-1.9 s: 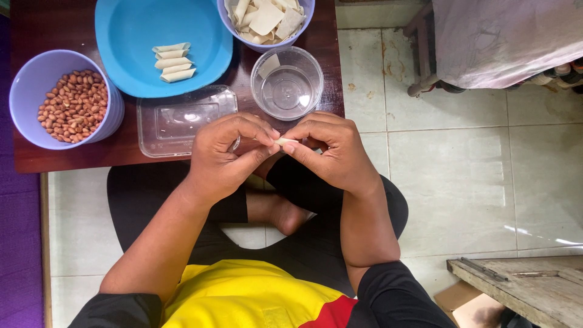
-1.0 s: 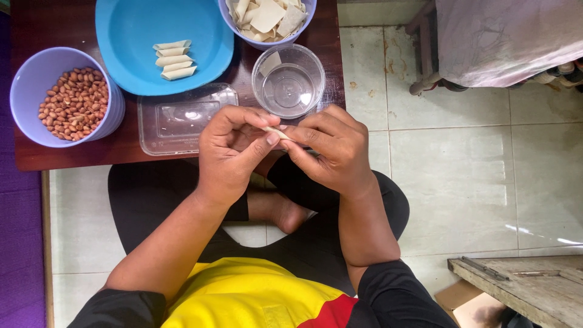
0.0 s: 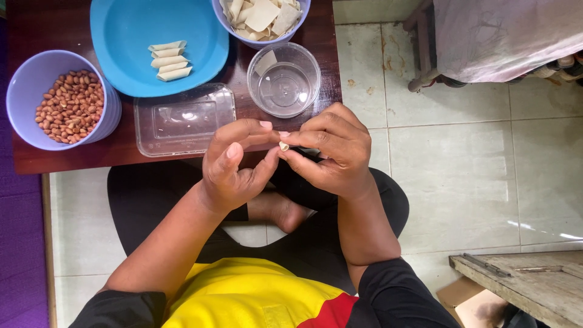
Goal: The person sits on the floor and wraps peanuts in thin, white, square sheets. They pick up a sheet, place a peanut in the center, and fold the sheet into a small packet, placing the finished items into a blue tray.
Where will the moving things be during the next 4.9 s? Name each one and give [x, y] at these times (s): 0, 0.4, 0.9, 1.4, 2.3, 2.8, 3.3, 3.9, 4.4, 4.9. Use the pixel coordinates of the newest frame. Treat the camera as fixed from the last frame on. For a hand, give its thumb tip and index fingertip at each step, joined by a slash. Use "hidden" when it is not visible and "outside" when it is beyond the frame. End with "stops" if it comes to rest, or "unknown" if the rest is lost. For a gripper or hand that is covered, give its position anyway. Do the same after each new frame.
rolled white pastry wrapper: [283, 146] [284, 149] [284, 149] [286, 145] [278, 142] [273, 143] stops
left hand: [276, 146]/[238, 139] [282, 145]/[250, 140] [284, 148]/[260, 144] [283, 146]/[266, 144] [272, 143]/[221, 113] [272, 150]/[206, 86] [269, 146]/[210, 88] [271, 147]/[213, 92] [270, 148]/[210, 94] [271, 150]/[219, 89]
right hand: [279, 144]/[281, 136] [282, 145]/[283, 144] [283, 147]/[285, 148] [286, 150]/[288, 151] [289, 142]/[289, 132] [292, 148]/[293, 133] [293, 146]/[294, 132] [294, 144]/[295, 131] [294, 145]/[294, 133] [278, 152]/[288, 143]

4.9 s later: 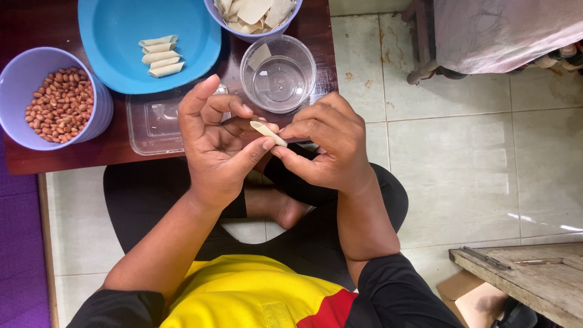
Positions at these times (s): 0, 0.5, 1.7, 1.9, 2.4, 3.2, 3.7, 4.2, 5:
rolled white pastry wrapper: [269, 133] [271, 134] [275, 126] [274, 127] [276, 127] [273, 123] [267, 115] [270, 117] [272, 121]
left hand: [267, 145]/[211, 83] [271, 148]/[218, 84] [270, 141]/[244, 82] [274, 140]/[257, 89] [279, 136]/[277, 121] [280, 129]/[277, 120] [263, 121]/[258, 111] [269, 123]/[260, 114] [273, 123]/[267, 118]
right hand: [274, 146]/[283, 137] [280, 141]/[283, 133] [284, 133]/[286, 128] [282, 132]/[285, 128] [277, 131]/[282, 126] [272, 129]/[281, 117] [267, 130]/[275, 131] [267, 130]/[275, 132] [280, 130]/[288, 104]

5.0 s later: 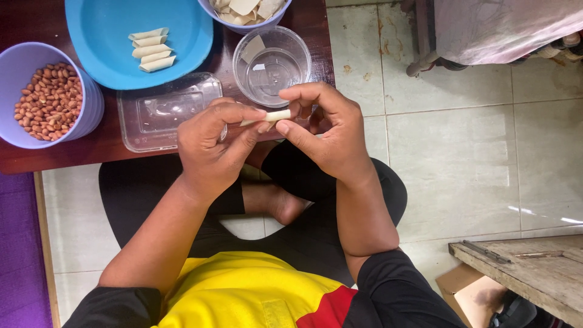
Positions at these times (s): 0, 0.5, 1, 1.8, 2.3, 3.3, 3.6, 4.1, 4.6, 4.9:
left hand: [268, 119]/[262, 114] [271, 123]/[265, 109] [270, 124]/[268, 115] [272, 129]/[269, 112] [268, 122]/[265, 109] [269, 128]/[262, 114] [274, 130]/[263, 104] stops
right hand: [276, 127]/[283, 100] [273, 122]/[277, 115] [273, 122]/[277, 115] [274, 118]/[278, 114] [275, 118]/[274, 115] [271, 121]/[279, 115] [274, 118]/[280, 113] [275, 115]/[279, 114] stops

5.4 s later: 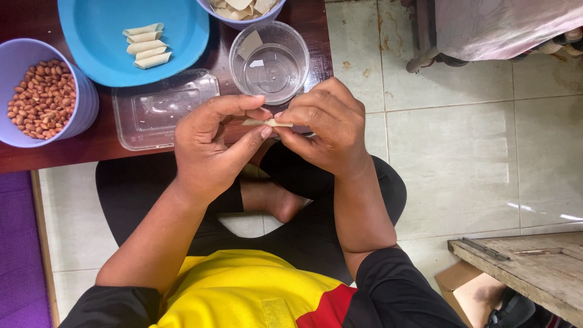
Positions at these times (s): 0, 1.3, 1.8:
rolled white pastry wrapper: [269, 122] [258, 130] [254, 134]
left hand: [270, 129]/[260, 101] [263, 141]/[253, 101] [258, 142]/[253, 107]
right hand: [273, 116]/[278, 120] [260, 126]/[264, 126] [255, 132]/[258, 129]

